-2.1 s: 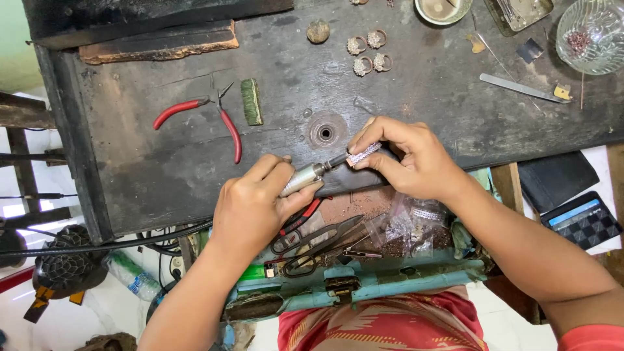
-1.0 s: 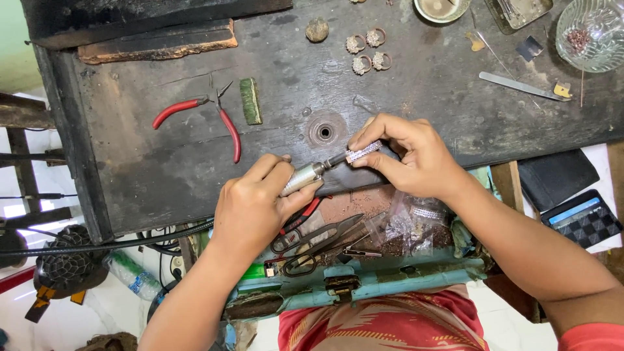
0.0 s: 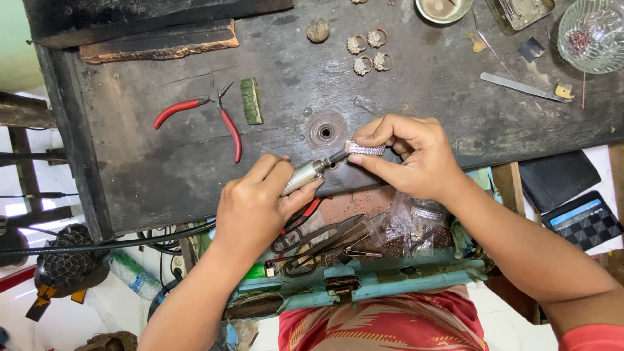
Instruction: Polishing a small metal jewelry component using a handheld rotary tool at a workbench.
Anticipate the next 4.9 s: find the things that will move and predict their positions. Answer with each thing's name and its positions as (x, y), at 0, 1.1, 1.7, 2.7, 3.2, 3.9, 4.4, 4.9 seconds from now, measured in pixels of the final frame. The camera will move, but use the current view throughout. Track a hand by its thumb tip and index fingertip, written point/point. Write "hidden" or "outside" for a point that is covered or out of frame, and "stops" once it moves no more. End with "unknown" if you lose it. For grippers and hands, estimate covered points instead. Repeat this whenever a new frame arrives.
silver rotary tool handpiece: (303, 175) (304, 175) (304, 176) (303, 175) (291, 170) (303, 177) stops
wide sparkly studded ring: (365, 148) (364, 150) (364, 149) (363, 149) (364, 146) (361, 154) (357, 158) (356, 159)

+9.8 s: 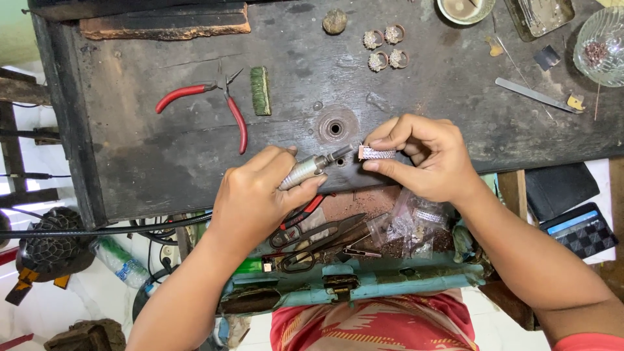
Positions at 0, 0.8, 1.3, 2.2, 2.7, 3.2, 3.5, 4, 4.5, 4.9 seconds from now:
wide sparkly studded ring: (376, 153) (372, 153) (367, 156) (374, 148) (379, 150) (380, 143) (383, 134) (381, 139) (381, 128) (380, 144)
left hand: (316, 177)/(290, 180) (319, 182)/(293, 181) (320, 184)/(295, 179) (312, 174)/(290, 171) (314, 177)/(291, 172) (319, 174)/(299, 168) (319, 173)/(302, 167) (315, 169)/(302, 167) (313, 170)/(303, 164) (317, 181)/(294, 176)
right hand: (368, 166)/(379, 152) (364, 164)/(378, 152) (363, 164)/(374, 156) (366, 171)/(399, 115) (365, 172)/(403, 112) (364, 160)/(391, 136) (366, 150)/(385, 124) (361, 153)/(378, 139) (370, 146)/(381, 107) (364, 158)/(373, 140)

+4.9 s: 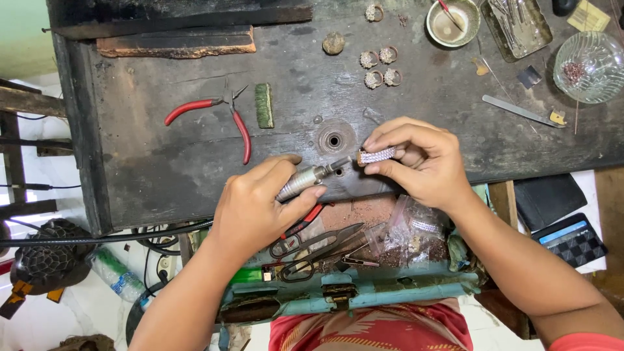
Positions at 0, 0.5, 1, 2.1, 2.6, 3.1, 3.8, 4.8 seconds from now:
silver rotary tool handpiece: (303, 180) (307, 182) (312, 186) stops
right hand: (362, 168)/(370, 151) (366, 167)/(368, 147) (364, 164)/(365, 160) stops

